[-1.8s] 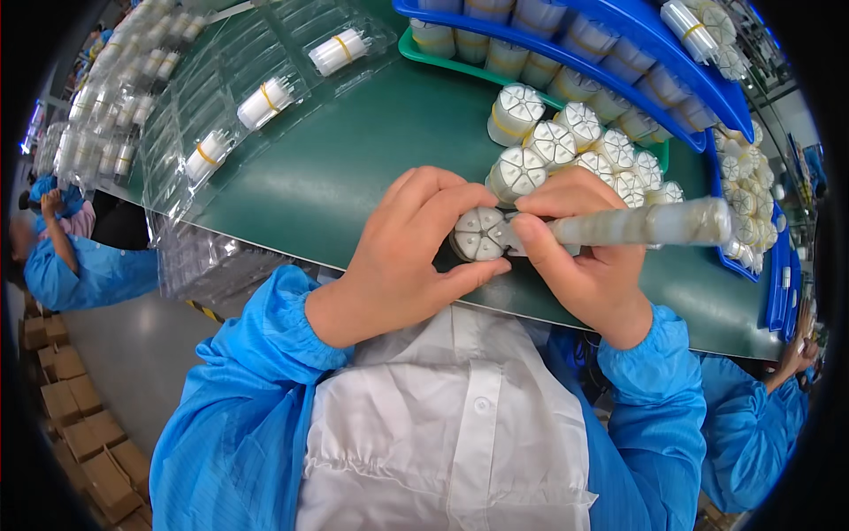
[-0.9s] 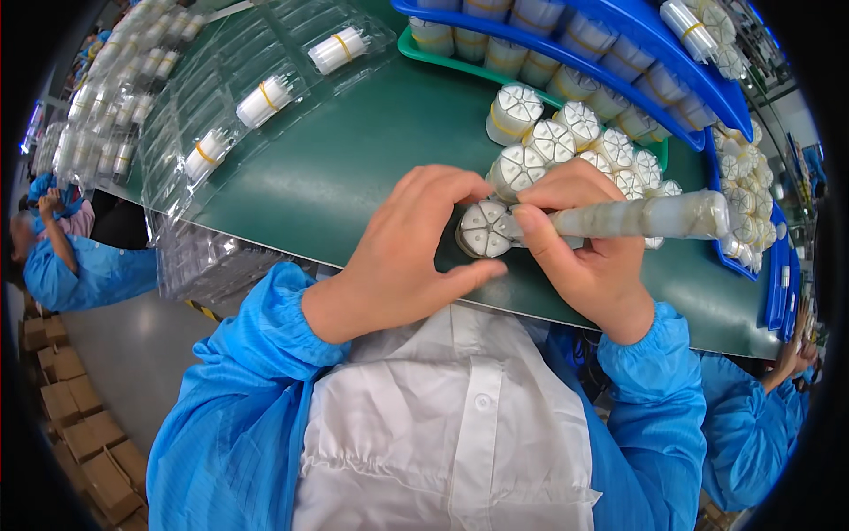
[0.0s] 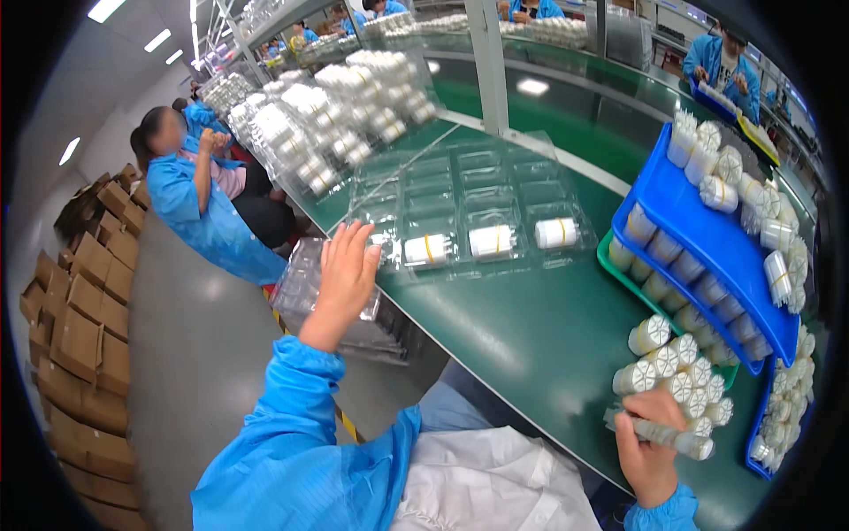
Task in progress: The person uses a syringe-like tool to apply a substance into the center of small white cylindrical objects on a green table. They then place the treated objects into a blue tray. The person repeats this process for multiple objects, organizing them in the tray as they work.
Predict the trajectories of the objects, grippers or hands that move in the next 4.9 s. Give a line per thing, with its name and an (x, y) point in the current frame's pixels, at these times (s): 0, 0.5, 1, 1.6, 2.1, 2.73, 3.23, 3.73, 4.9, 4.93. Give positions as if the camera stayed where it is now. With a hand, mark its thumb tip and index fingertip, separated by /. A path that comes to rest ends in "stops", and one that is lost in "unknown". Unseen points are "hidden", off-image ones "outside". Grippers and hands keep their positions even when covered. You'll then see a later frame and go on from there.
syringe-like applicator tool: (659, 434) (721, 407) (705, 412) (699, 417) (698, 416) (697, 418) (699, 412) (693, 423) (694, 413) (695, 411)
white rubber-banded cylindrical bundle: (634, 378) (633, 384) (603, 395) (608, 398) (609, 401) (610, 401) (609, 401) (590, 363) (550, 300) (550, 300)
white rubber-banded cylindrical bundle: (649, 335) (649, 335) (649, 335) (649, 335) (649, 335) (649, 335) (649, 335) (649, 335) (612, 399) (612, 398)
left hand: (369, 247)/(368, 229) (619, 418)/(650, 372) (592, 412)/(622, 376) (596, 418)/(626, 376) (597, 416)/(627, 378) (594, 420)/(630, 378) (592, 420)/(629, 377) (577, 384)/(597, 339) (601, 423)/(628, 380) (602, 422)/(628, 379)
right hand: (619, 419)/(627, 409) (677, 385)/(683, 380) (648, 391)/(660, 386) (643, 395)/(652, 393) stops

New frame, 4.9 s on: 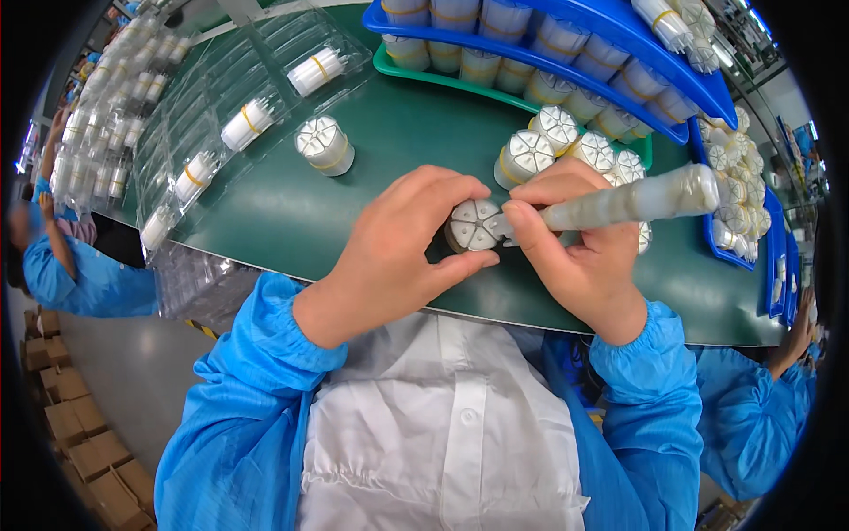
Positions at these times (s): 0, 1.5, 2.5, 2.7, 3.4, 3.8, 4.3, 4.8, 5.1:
syringe-like applicator tool: (612, 206) (611, 214) (604, 221) (594, 236) (584, 248) (569, 276) (579, 269) (615, 215) (603, 229)
white rubber-banded cylindrical bundle: (474, 226) (474, 228) (397, 229) (309, 193) hidden hidden (307, 43) stops
white rubber-banded cylindrical bundle: (524, 157) (524, 157) (524, 157) (524, 157) (524, 157) (524, 157) (520, 154) (469, 233) (471, 232)
left hand: (481, 259)/(481, 192) (477, 265)/(488, 190) (411, 252)/(390, 191) (337, 199)/(296, 139) (287, 15)/outside outside (518, 184)/(530, 123) (479, 265)/(476, 199) (483, 259)/(476, 197)
right hand: (503, 212)/(515, 203) (506, 212)/(517, 204) (508, 217)/(520, 208) (498, 228)/(510, 221) (492, 237)/(506, 228) (483, 255)/(500, 240) (483, 254)/(500, 237) (505, 215)/(518, 211) (497, 220)/(509, 220)

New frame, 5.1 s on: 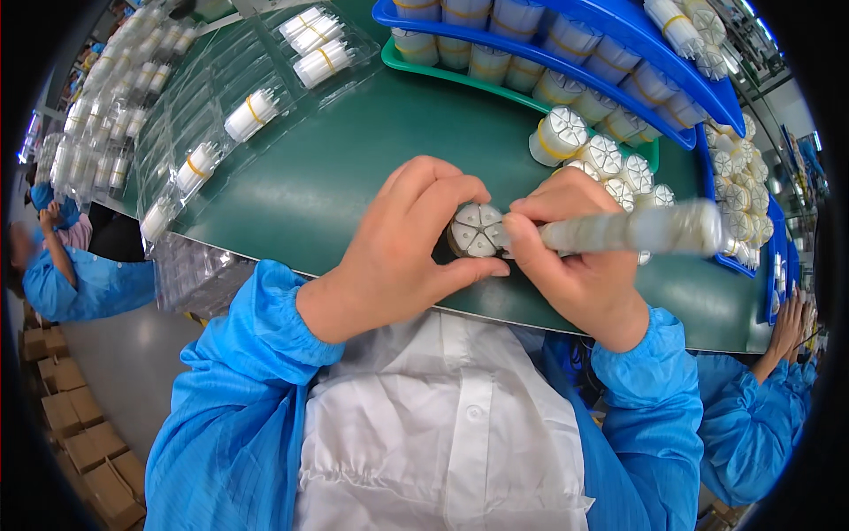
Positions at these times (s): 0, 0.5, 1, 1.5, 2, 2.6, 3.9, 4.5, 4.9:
syringe-like applicator tool: (610, 232) (612, 222) (615, 222) (616, 225) (617, 225) (567, 291) (612, 245) (618, 234) (619, 234)
white rubber-banded cylindrical bundle: (476, 231) (478, 231) (476, 233) (477, 234) (477, 238) (386, 138) (375, 137) stops
white rubber-banded cylindrical bundle: (558, 135) (558, 135) (558, 135) (558, 135) (558, 135) (558, 135) (478, 231) stops
left hand: (487, 258)/(483, 195) (469, 255)/(493, 198) (471, 259)/(494, 186) (470, 261)/(491, 181) (471, 265)/(494, 185) (414, 135)/(415, 83) (478, 254)/(494, 186) (473, 253)/(487, 187) (470, 260)/(494, 187)
right hand: (504, 220)/(516, 220) (509, 215)/(518, 212) (507, 218)/(519, 211) (509, 218)/(521, 217) (510, 222)/(519, 216) (477, 264)/(499, 249) (506, 223)/(518, 216) (518, 214)/(527, 214) (510, 218)/(524, 219)

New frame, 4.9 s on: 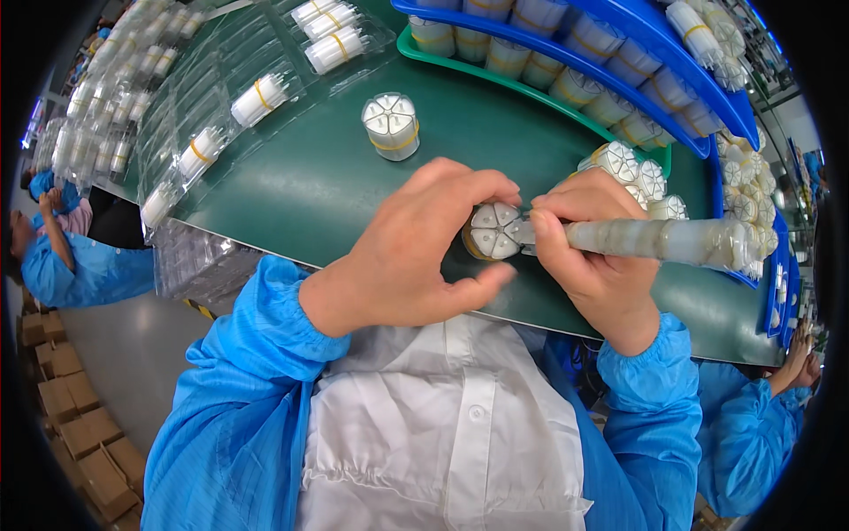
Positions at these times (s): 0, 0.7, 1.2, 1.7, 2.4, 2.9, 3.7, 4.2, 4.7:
syringe-like applicator tool: (634, 239) (637, 236) (629, 227) (623, 250) (601, 261) (574, 308) (619, 248) (558, 273) (649, 215)
white rubber-banded cylindrical bundle: (391, 126) (391, 126) (391, 126) (391, 126) (391, 126) (391, 126) (391, 126) outside outside
white rubber-banded cylindrical bundle: (495, 231) (490, 226) (493, 233) (364, 154) hidden hidden outside stops
white rubber-banded cylindrical bundle: (596, 185) (596, 185) (596, 185) (596, 185) (596, 185) (596, 185) (525, 163) (501, 189) (477, 215)
left hand: (481, 257)/(510, 184) (478, 252)/(508, 174) (492, 262)/(511, 204) (395, 153)/(380, 85) outside outside (521, 184)/(534, 121) outside (471, 237)/(483, 168)
right hand: (526, 216)/(540, 219) (532, 211)/(543, 215) (526, 215)/(540, 212) (519, 232)/(532, 229) (516, 234)/(533, 226) (495, 265)/(515, 251) (506, 252)/(518, 242) (478, 263)/(492, 257) (527, 205)/(545, 185)

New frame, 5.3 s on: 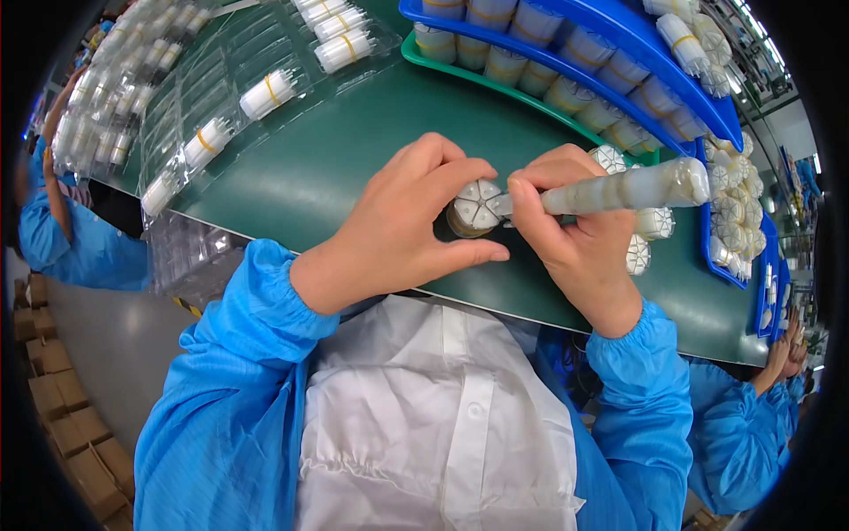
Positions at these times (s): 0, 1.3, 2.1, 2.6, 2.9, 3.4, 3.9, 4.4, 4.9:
syringe-like applicator tool: (604, 194) (623, 198) (615, 196) (635, 242) (458, 343) (589, 312) (624, 210) (606, 211) (609, 204)
white rubber-banded cylindrical bundle: (476, 207) (476, 206) (474, 208) (413, 127) (401, 114) stops
white rubber-banded cylindrical bundle: (605, 161) (605, 161) (605, 161) (605, 161) (605, 161) (551, 162) (478, 215) stops
left hand: (477, 236)/(487, 175) (474, 234)/(489, 148) (476, 241)/(500, 156) (427, 162)/(425, 93) (442, 126)/(459, 72) (537, 187)/(562, 137) (468, 242)/(496, 182) (475, 241)/(500, 173) (469, 233)/(497, 159)
right hand: (507, 188)/(517, 189) (520, 181)/(528, 182) (517, 184)/(526, 186) (514, 203)/(535, 185) (447, 288)/(474, 274) (486, 268)/(502, 260) (521, 191)/(534, 197) (508, 195)/(517, 199) (507, 191)/(518, 194)

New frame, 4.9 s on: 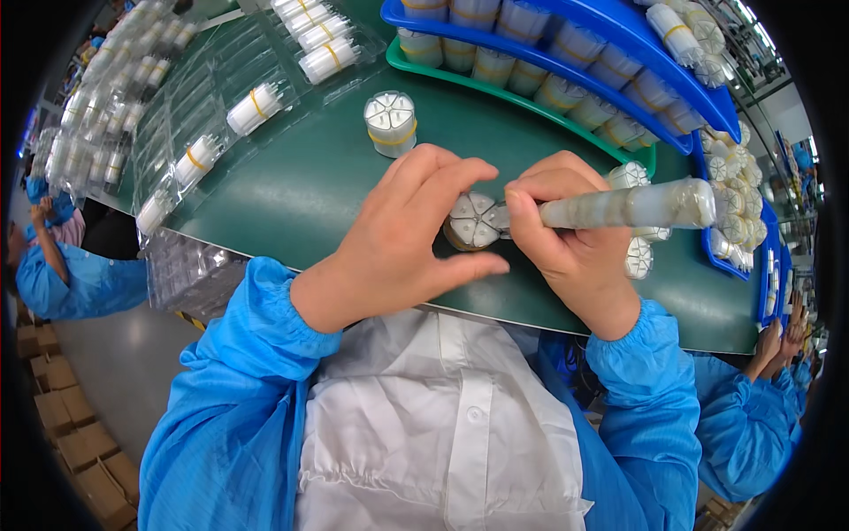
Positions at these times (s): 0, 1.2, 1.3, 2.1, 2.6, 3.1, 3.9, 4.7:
syringe-like applicator tool: (609, 208) (625, 210) (622, 209) (598, 216) (573, 229) (563, 239) (552, 248) (741, 256)
white rubber-banded cylindrical bundle: (390, 123) (390, 123) (390, 123) (390, 123) (390, 123) (293, 30) hidden (251, 44)
white rubber-banded cylindrical bundle: (472, 220) (473, 221) (476, 221) (403, 200) (355, 152) (286, 89) (254, 83) (258, 70)
left hand: (467, 241)/(492, 166) (456, 240)/(489, 165) (462, 251)/(497, 172) (378, 211)/(381, 123) (371, 156)/(369, 71) (294, 39)/(281, 12) (267, 42)/(268, 39) (592, 293)/(652, 173)
right hand: (504, 199)/(516, 201) (516, 197)/(525, 200) (514, 199)/(526, 202) (498, 217)/(512, 219) (485, 230)/(505, 228) (485, 235)/(504, 234) (483, 239)/(499, 234) (728, 228)/(720, 196)

